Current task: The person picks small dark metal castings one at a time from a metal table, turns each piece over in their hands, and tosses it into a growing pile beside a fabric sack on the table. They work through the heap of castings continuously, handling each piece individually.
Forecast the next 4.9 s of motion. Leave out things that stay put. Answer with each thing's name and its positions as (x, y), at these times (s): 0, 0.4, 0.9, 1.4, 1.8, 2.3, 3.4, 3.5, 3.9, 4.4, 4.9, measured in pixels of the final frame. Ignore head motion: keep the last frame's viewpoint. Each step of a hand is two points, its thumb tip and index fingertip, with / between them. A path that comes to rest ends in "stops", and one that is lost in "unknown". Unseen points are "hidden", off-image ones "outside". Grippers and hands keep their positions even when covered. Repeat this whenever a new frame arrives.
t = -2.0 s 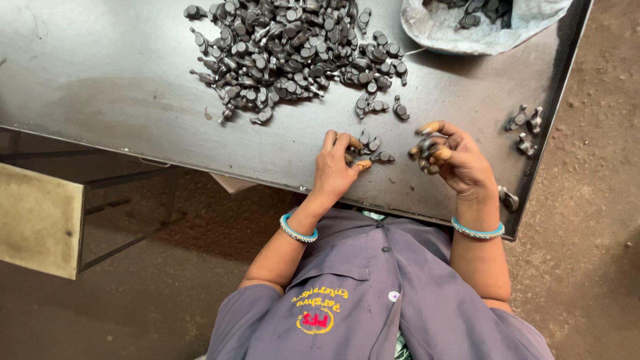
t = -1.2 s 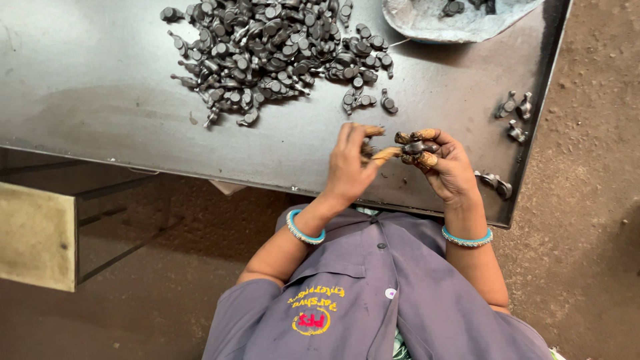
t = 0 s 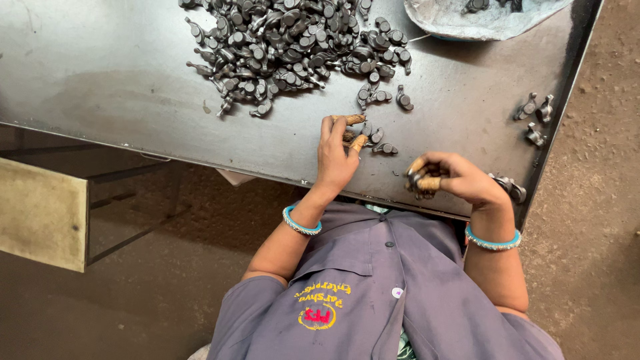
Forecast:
small dark metal casting: (386, 149) (389, 148) (410, 150) (414, 169) hidden hidden hidden hidden hidden hidden hidden
small dark metal casting: hidden hidden (386, 137) (397, 140) (397, 140) (424, 152) hidden hidden hidden hidden hidden
small dark metal casting: hidden hidden hidden hidden (383, 142) (383, 142) (412, 144) (427, 147) (429, 149) hidden hidden
small dark metal casting: (381, 96) (381, 96) (381, 96) (381, 96) (381, 96) (381, 96) (382, 123) (388, 133) (399, 148) (404, 151) (408, 155)
left hand: (359, 140)/(357, 120) (360, 148)/(362, 123) (370, 149)/(373, 125) (375, 154)/(385, 131) (364, 150)/(368, 127) (372, 122)/(378, 87) (377, 130)/(383, 115) (382, 137)/(389, 121) (389, 155)/(396, 139) (395, 151)/(397, 143) (396, 148)/(398, 148)
right hand: (420, 185)/(411, 174) (390, 162)/(392, 135) (417, 156)/(422, 141) (419, 172)/(414, 162) (398, 156)/(396, 122) (432, 152)/(427, 139) (415, 149)/(427, 133) (439, 145)/(435, 132) (442, 150)/(429, 140) (451, 127)/(459, 108) (421, 149)/(416, 146)

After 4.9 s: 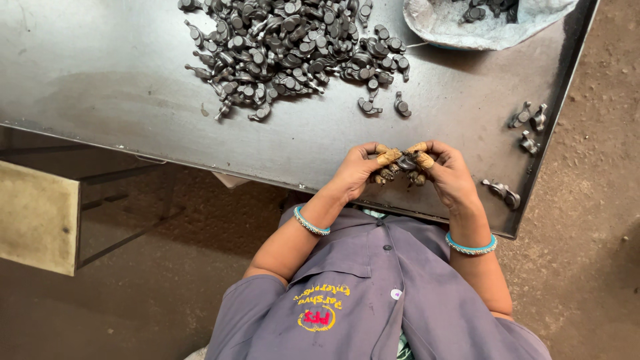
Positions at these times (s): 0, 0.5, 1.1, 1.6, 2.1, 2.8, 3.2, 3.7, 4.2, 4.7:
handful of dark metal castings: (376, 70) (379, 70) (392, 99) (402, 121) (402, 121) (402, 121) (402, 121) (402, 121) hidden hidden
small dark metal casting: hidden hidden hidden (423, 152) (412, 164) hidden hidden hidden hidden hidden
small dark metal casting: hidden hidden hidden hidden hidden hidden (427, 151) (423, 167) (422, 154) (418, 157)
left hand: (392, 153)/(394, 153) (375, 112)/(370, 56) (379, 136)/(384, 79) (401, 167)/(404, 130) (393, 165)/(398, 155) (379, 156)/(371, 142) (380, 158)/(372, 142) (372, 156)/(368, 140) (395, 161)/(400, 137) (409, 160)/(411, 144)
right hand: (417, 155)/(412, 152) (441, 82)/(452, 63) (405, 111)/(410, 99) (433, 157)/(439, 142) (420, 168)/(419, 153) (405, 151)/(432, 130) (427, 157)/(441, 142) (432, 166)/(425, 155) (431, 156)/(423, 139) (422, 165)/(422, 150)

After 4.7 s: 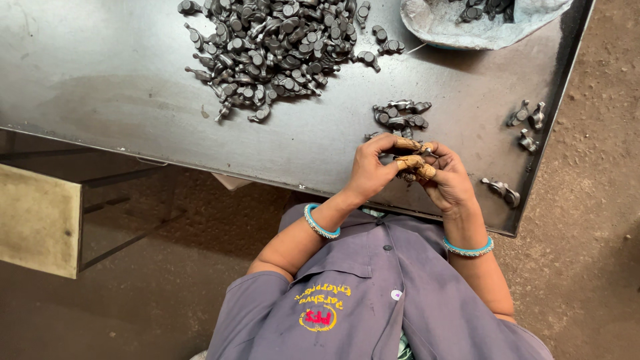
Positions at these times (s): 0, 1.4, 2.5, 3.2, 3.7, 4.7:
small dark metal casting: hidden (411, 136) (407, 161) (408, 164) (407, 163) hidden
left hand: (409, 159)/(410, 144) (373, 155)/(362, 128) (390, 165)/(397, 150) (392, 164)/(398, 143) (394, 164)/(397, 149) (374, 146)/(369, 136)
right hand: (422, 164)/(422, 149) (407, 140)/(419, 128) (419, 167)/(426, 156) (418, 168)/(426, 166) (418, 168)/(428, 162) (396, 130)/(392, 119)

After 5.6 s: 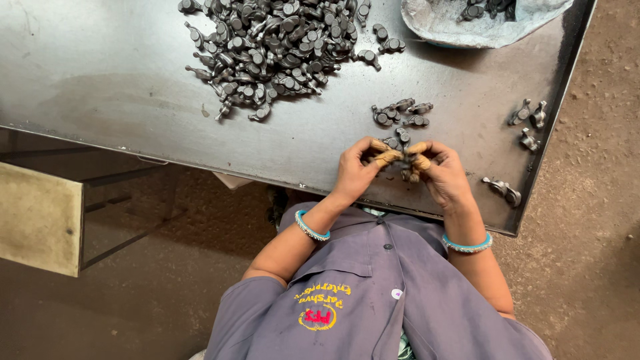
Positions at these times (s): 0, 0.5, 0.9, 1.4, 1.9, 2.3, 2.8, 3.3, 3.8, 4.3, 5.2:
small dark metal casting: hidden (403, 142) (393, 144) (409, 148) (513, 134) stops
small dark metal casting: hidden hidden hidden hidden (405, 154) (415, 162) (428, 155) (406, 178) hidden hidden hidden
small dark metal casting: hidden hidden hidden hidden (394, 152) (394, 152) (394, 152) (394, 152) (397, 151) (425, 155) hidden
small dark metal casting: hidden hidden hidden hidden hidden hidden hidden hidden hidden (382, 142) (389, 175)
left hand: (391, 156)/(389, 149) (381, 142)/(383, 131) (378, 139)/(369, 132) (391, 151)/(386, 134) (383, 136)/(389, 101) (376, 145)/(383, 120) (377, 148)/(381, 124) (371, 148)/(377, 129) (368, 150)/(370, 135) (363, 153)/(365, 144) (376, 139)/(366, 132)
right hand: (415, 156)/(413, 150) (396, 158)/(405, 128) (406, 161)/(412, 147) (419, 154)/(431, 145) (428, 157)/(437, 137) (417, 174)/(419, 152) (436, 156)/(438, 144) (414, 179)/(407, 170) (387, 159)/(401, 140) (435, 149)/(424, 143) (383, 183)/(393, 166)

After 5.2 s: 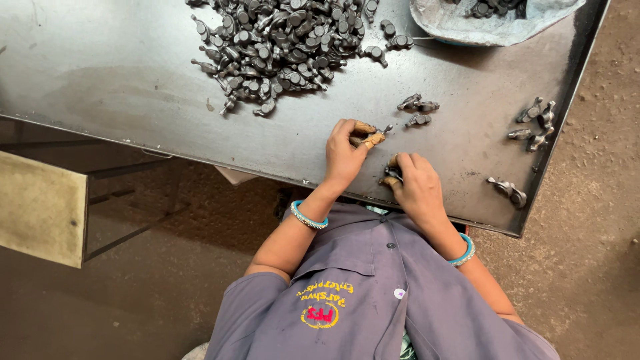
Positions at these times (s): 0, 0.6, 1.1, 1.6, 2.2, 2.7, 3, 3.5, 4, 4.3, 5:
small dark metal casting: (393, 173) (423, 152) hidden hidden hidden hidden hidden hidden hidden hidden hidden
small dark metal casting: hidden hidden hidden hidden (397, 126) (403, 136) (421, 154) hidden hidden hidden hidden
small dark metal casting: hidden hidden hidden hidden hidden hidden hidden (406, 139) (407, 141) (429, 129) hidden
small dark metal casting: hidden hidden hidden hidden hidden hidden hidden hidden hidden (396, 151) (413, 152)
left hand: (380, 137)/(370, 129) (376, 145)/(372, 130) (384, 142)/(388, 133) (391, 161)/(391, 140) (392, 114)/(395, 105) (394, 125)/(394, 127) (389, 130)/(389, 126) (396, 130)/(396, 124) (397, 129)/(396, 129) (390, 124)/(391, 129) (348, 113)/(340, 105)
right hand: (386, 181)/(397, 164) (435, 144)/(434, 135) (418, 142)/(408, 114) (404, 154)/(403, 144) (451, 111)/(460, 98) (415, 135)/(411, 126) (419, 141)/(425, 138) (420, 138)/(424, 121) (422, 135)/(417, 133) (433, 125)/(442, 113) (419, 153)/(425, 139)

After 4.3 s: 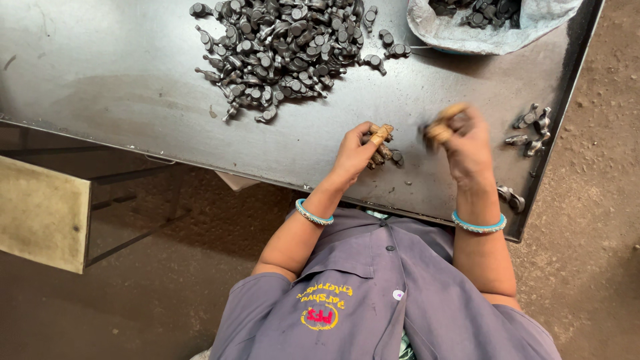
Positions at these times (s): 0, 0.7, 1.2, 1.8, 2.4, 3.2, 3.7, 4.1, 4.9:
small dark metal casting: (396, 157) (412, 158) (452, 89) hidden hidden hidden hidden hidden hidden
large handful of dark metal castings: hidden (274, 92) (274, 92) (297, 87) (403, 126) (419, 130) stops
small dark metal casting: hidden hidden hidden hidden hidden (442, 155) (418, 182) hidden hidden
small dark metal casting: hidden hidden hidden hidden hidden hidden hidden (458, 138) (433, 167)
left hand: (389, 131)/(390, 135) (348, 120)/(340, 111) (268, 123)/(213, 66) (282, 123)/(262, 79) (375, 149)/(383, 111) (375, 153)/(366, 124) (391, 173)/(388, 153) (391, 174)/(389, 155) (416, 175)/(414, 161)
right hand: (432, 131)/(440, 120) (419, 159)/(424, 145) (462, 107)/(469, 79) (325, 101)/(312, 57) (417, 145)/(419, 107) (442, 163)/(457, 147) (424, 186)/(421, 173) (445, 144)/(457, 122) (445, 172)/(446, 156)

